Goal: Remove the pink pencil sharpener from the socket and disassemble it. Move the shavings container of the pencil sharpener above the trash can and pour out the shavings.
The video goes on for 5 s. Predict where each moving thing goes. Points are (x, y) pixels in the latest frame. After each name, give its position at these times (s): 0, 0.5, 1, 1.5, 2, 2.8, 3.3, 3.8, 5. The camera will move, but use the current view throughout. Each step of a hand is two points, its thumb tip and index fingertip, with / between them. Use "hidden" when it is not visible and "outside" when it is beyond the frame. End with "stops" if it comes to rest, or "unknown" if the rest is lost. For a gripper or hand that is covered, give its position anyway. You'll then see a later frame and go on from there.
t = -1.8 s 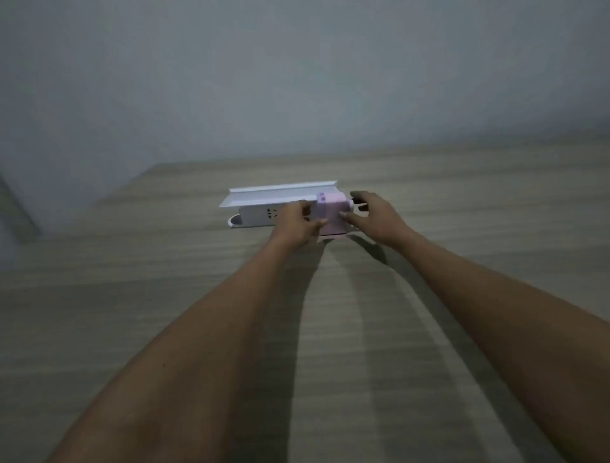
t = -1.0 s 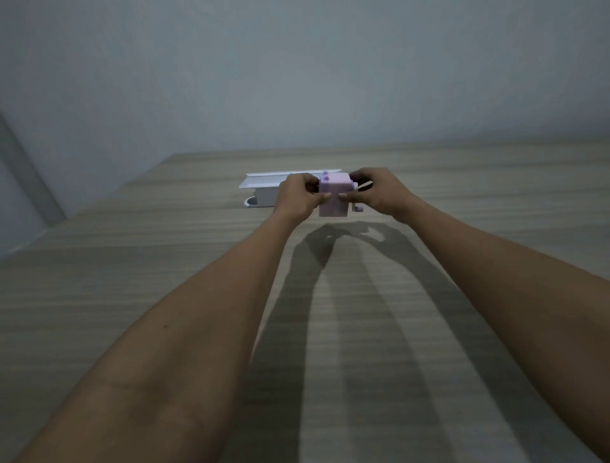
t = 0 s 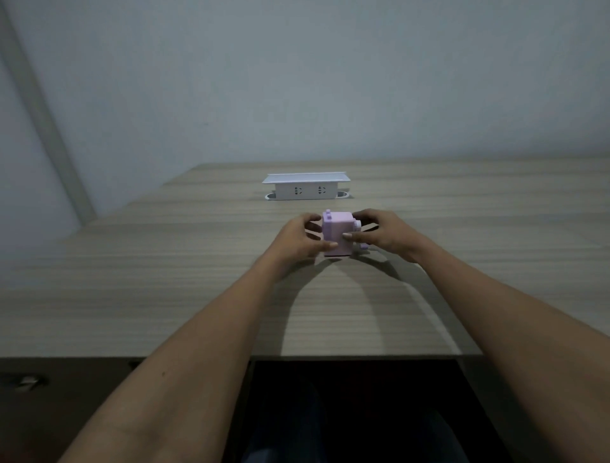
translucent pink shavings container: hidden (328, 247) (294, 236) (334, 179) (414, 153) outside outside outside outside
left hand: (334, 248)/(324, 220) (330, 255)/(322, 232) (289, 244)/(279, 219) (331, 189)/(317, 169) (409, 164)/(391, 142) outside outside outside outside
right hand: (346, 237)/(348, 219) (346, 251)/(347, 233) (348, 245)/(348, 228) (355, 188)/(358, 173) (430, 161)/(425, 149) outside outside outside outside

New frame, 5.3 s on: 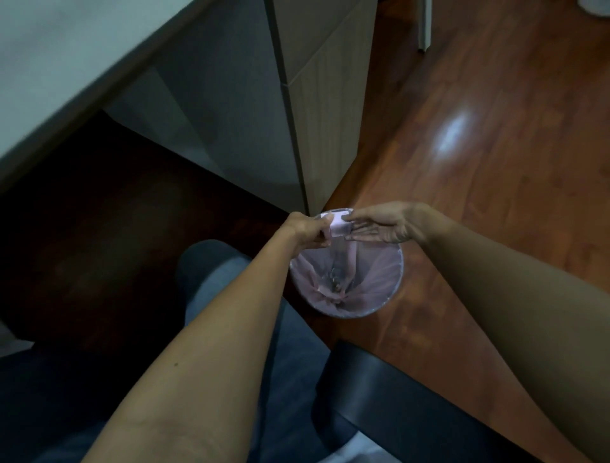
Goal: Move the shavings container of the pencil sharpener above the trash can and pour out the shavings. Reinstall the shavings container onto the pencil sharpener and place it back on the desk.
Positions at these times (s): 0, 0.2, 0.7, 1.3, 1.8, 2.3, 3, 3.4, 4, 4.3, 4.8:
translucent pink shavings container: (338, 224) (336, 213) (331, 150) outside outside hidden hidden outside outside outside hidden
left hand: (333, 218)/(328, 233) (332, 217)/(320, 215) (329, 171)/(315, 145) outside outside unknown
right hand: (341, 220)/(343, 226) (347, 220)/(340, 217) (347, 176)/(342, 150) outside outside unknown

